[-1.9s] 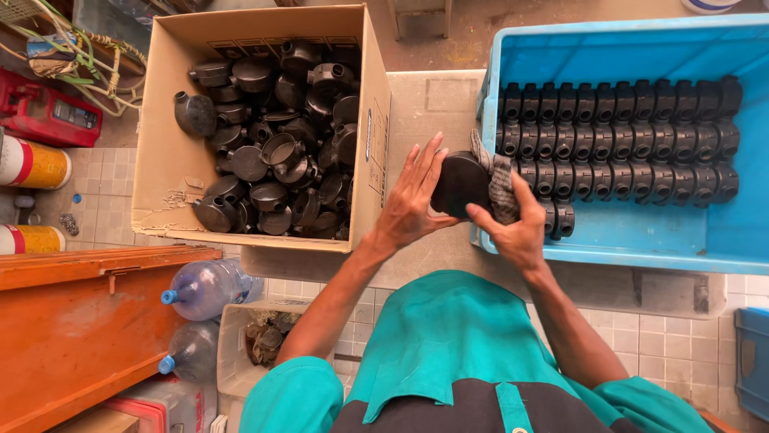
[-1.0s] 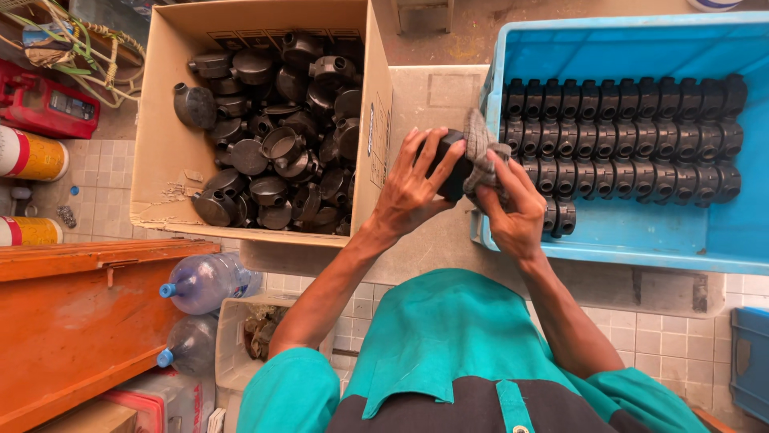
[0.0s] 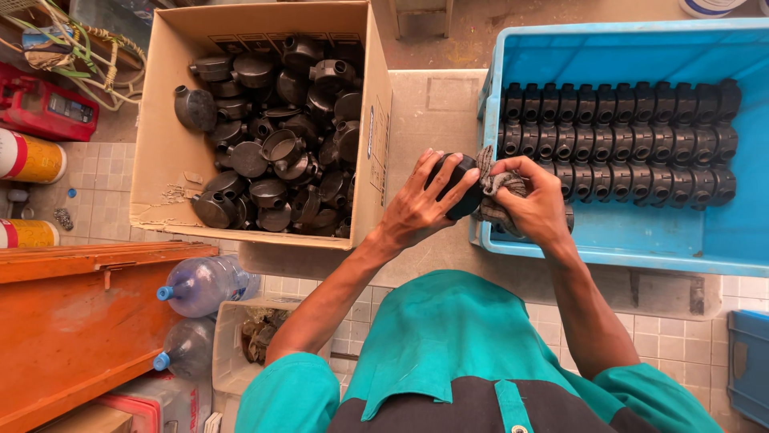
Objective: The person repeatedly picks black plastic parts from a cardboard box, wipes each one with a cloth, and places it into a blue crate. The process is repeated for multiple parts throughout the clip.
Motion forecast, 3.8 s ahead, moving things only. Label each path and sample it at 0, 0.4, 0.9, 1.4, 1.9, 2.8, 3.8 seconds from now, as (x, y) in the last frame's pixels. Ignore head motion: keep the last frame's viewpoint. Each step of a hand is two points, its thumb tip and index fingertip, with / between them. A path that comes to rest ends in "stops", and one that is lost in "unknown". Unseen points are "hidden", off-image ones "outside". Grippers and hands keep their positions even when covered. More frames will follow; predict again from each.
gray checkered cloth: (500, 192) (495, 184) (484, 181) (479, 187) (489, 186) (498, 181) (496, 184)
round black plastic part: (458, 186) (459, 177) (455, 172) (452, 172) (456, 169) (467, 166) (459, 171)
left hand: (460, 198)/(479, 172) (471, 213)/(467, 148) (453, 197)/(457, 143) (458, 199)/(470, 146) (470, 201)/(459, 136) (471, 189)/(474, 140) (457, 189)/(474, 151)
right hand: (495, 190)/(494, 171) (469, 189)/(492, 152) (478, 207)/(483, 182) (477, 202)/(478, 190) (475, 193)/(491, 172) (487, 192)/(499, 172) (484, 183)/(496, 173)

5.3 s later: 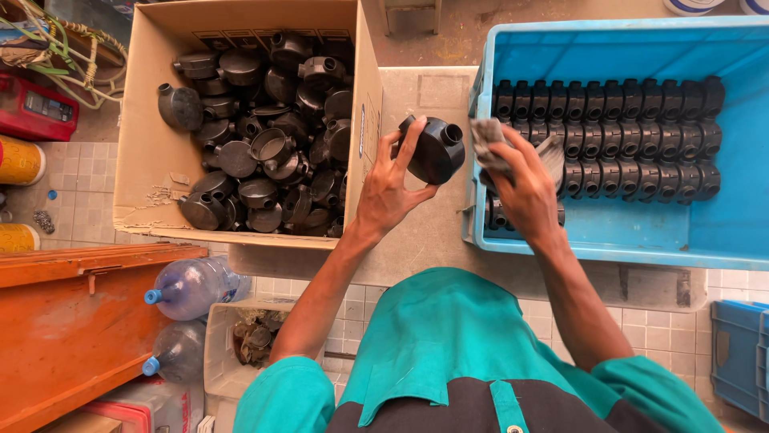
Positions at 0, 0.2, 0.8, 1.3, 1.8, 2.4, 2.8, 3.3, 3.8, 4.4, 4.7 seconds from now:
gray checkered cloth: (499, 147) (497, 136) (482, 163) stops
round black plastic part: (431, 150) (433, 161) (449, 171) (607, 193) (645, 190) (583, 226) (566, 228) (569, 227) (575, 213) stops
left hand: (438, 183)/(420, 122) (437, 193)/(422, 134) (448, 197)/(446, 149) (604, 229)/(612, 159) (618, 215)/(630, 193) (577, 241)/(586, 195) (559, 240)/(564, 206) (557, 241)/(561, 208) (581, 239)/(591, 204) (381, 193)/(367, 172) (318, 161)/(307, 131)
right hand: (485, 164)/(488, 146) (458, 172)/(454, 153) (476, 189)/(475, 152) (608, 222)/(629, 188) (640, 221)/(662, 156) (590, 250)/(587, 207) (567, 249)/(574, 214) (568, 254)/(576, 215) (599, 248)/(605, 231) (432, 181)/(435, 179) (327, 167)/(314, 127)

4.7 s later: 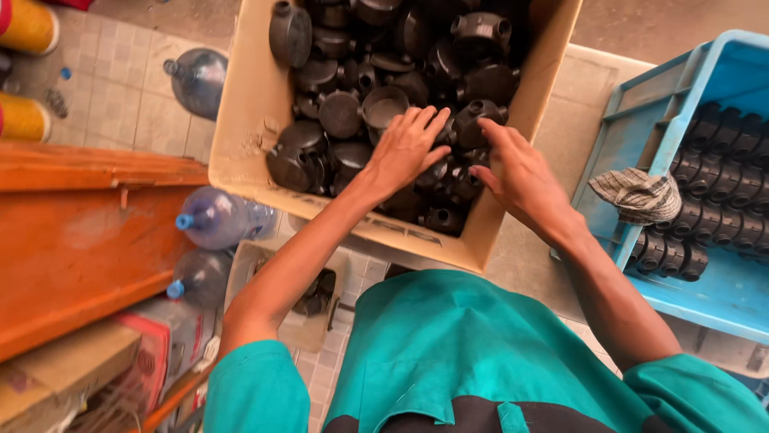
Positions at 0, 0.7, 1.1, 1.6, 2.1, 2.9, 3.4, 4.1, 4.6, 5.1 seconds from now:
gray checkered cloth: (637, 195) (637, 195) (637, 195) (622, 186) (631, 220) (669, 221) (680, 208) (670, 225) (678, 219) (665, 235)
round black plastic part: (477, 124) (468, 109) (640, 233) (637, 236) (633, 225) (673, 252) (683, 235) (675, 238) (677, 226) (654, 229)
left hand: (446, 148)/(447, 110) (464, 127)/(468, 89) (608, 253)/(690, 232) (643, 274)/(647, 203) (640, 262)/(651, 188) (679, 295)/(705, 209) (680, 268)/(716, 202) (670, 264)/(708, 211) (672, 254)/(749, 218) (636, 255)/(693, 198)
right hand: (478, 170)/(482, 119) (491, 127)/(477, 82) (669, 232)/(662, 192) (629, 218)/(651, 185) (657, 264)/(671, 240) (718, 254)/(737, 235) (697, 245)/(708, 230) (687, 255)/(695, 237) (656, 253)/(697, 218) (725, 234)/(702, 205)

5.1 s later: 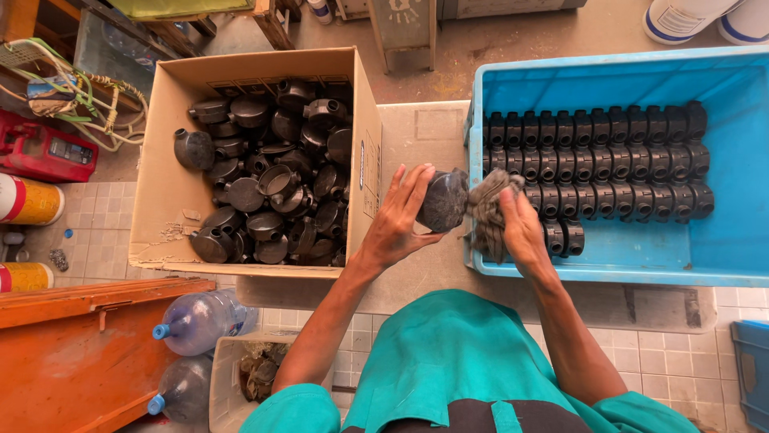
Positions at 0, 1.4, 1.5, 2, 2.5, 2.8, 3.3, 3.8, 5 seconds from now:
gray checkered cloth: (491, 210) (467, 187) (474, 190) (464, 220) (471, 220) (482, 200) (459, 200) (470, 207) (490, 209)
round black plastic part: (442, 202) (450, 198) (451, 198) (445, 194) (444, 208) (448, 209) (448, 215) (455, 218) (466, 207)
left hand: (448, 227)/(434, 170) (461, 216)/(447, 172) (463, 217)/(448, 174) (459, 213)/(441, 168) (457, 232)/(445, 173) (460, 231)/(444, 173) (451, 208)/(457, 189) (461, 233)/(459, 186) (466, 233)/(466, 175)
right hand: (493, 191)/(486, 179) (477, 188)/(471, 178) (479, 184)/(473, 175) (469, 221)/(466, 207) (474, 214)/(467, 200) (497, 199)/(488, 181) (460, 210)/(463, 191) (474, 209)/(471, 197) (470, 218)/(483, 187)

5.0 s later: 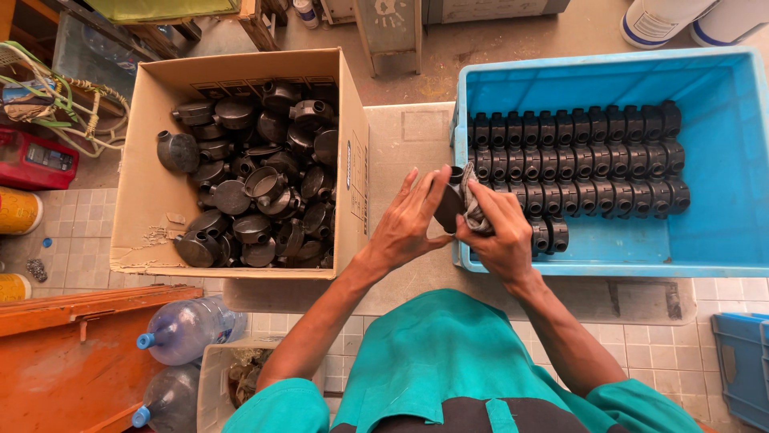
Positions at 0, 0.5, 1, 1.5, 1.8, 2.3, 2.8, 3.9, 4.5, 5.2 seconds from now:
gray checkered cloth: (475, 204) (466, 206) (465, 214) (471, 217) (477, 205) (477, 220) (482, 228) (496, 216) (496, 220) (484, 207)
round black plastic part: (452, 203) (443, 202) (440, 190) (446, 192) (444, 196) (445, 201) (447, 201) (458, 201) (451, 198) (445, 194)
left hand: (453, 230)/(451, 171) (455, 234)/(445, 168) (452, 216)/(430, 160) (455, 225)/(430, 163) (452, 223)/(446, 165) (447, 225)/(440, 171) (456, 225)/(440, 171) (453, 220)/(473, 176) (458, 224)/(445, 165) (454, 222)/(432, 165)
right hand: (456, 214)/(468, 183) (462, 216)/(465, 194) (459, 220)/(460, 202) (449, 221)/(470, 194) (458, 214)/(467, 191) (462, 224)/(461, 210) (465, 219)/(467, 208) (465, 207)/(475, 179) (474, 226)/(473, 208) (481, 223)/(458, 210)

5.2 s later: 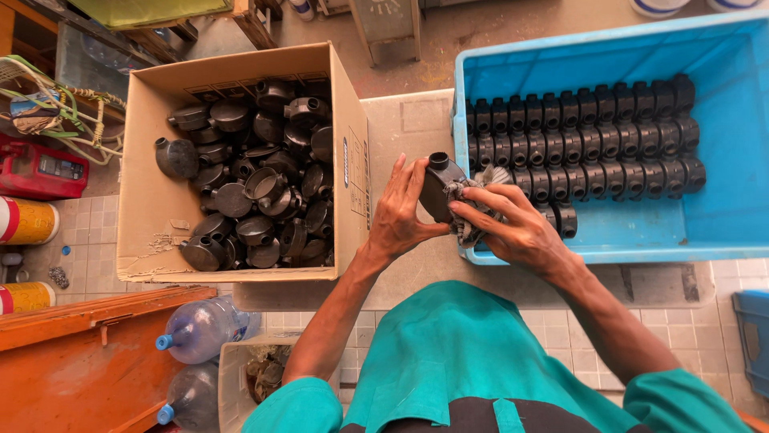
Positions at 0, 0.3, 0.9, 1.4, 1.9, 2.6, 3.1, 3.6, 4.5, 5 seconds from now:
gray checkered cloth: (477, 204) (469, 221) (468, 210) (479, 197) (472, 216) (476, 213) (452, 191) (469, 186) stops
round black plastic part: (442, 189) (440, 180) (439, 177) (440, 173) (448, 173) (441, 176) (418, 187) (418, 186) (504, 197) (624, 184)
left hand: (453, 216)/(427, 159) (460, 199)/(426, 153) (451, 193)/(424, 151) (447, 198)/(443, 151) (450, 194)/(450, 155) (450, 204)/(428, 144) (435, 216)/(399, 159) (437, 223)/(397, 163) (491, 250)/(487, 170) (623, 221)/(648, 162)
right hand: (481, 217)/(455, 205) (460, 191)/(476, 181) (460, 210)/(462, 200) (467, 190)/(476, 177) (466, 193)/(479, 188) (472, 219)/(462, 209) (446, 200)/(440, 173) (437, 212)/(431, 173) (521, 222)/(527, 184) (624, 199)/(612, 174)

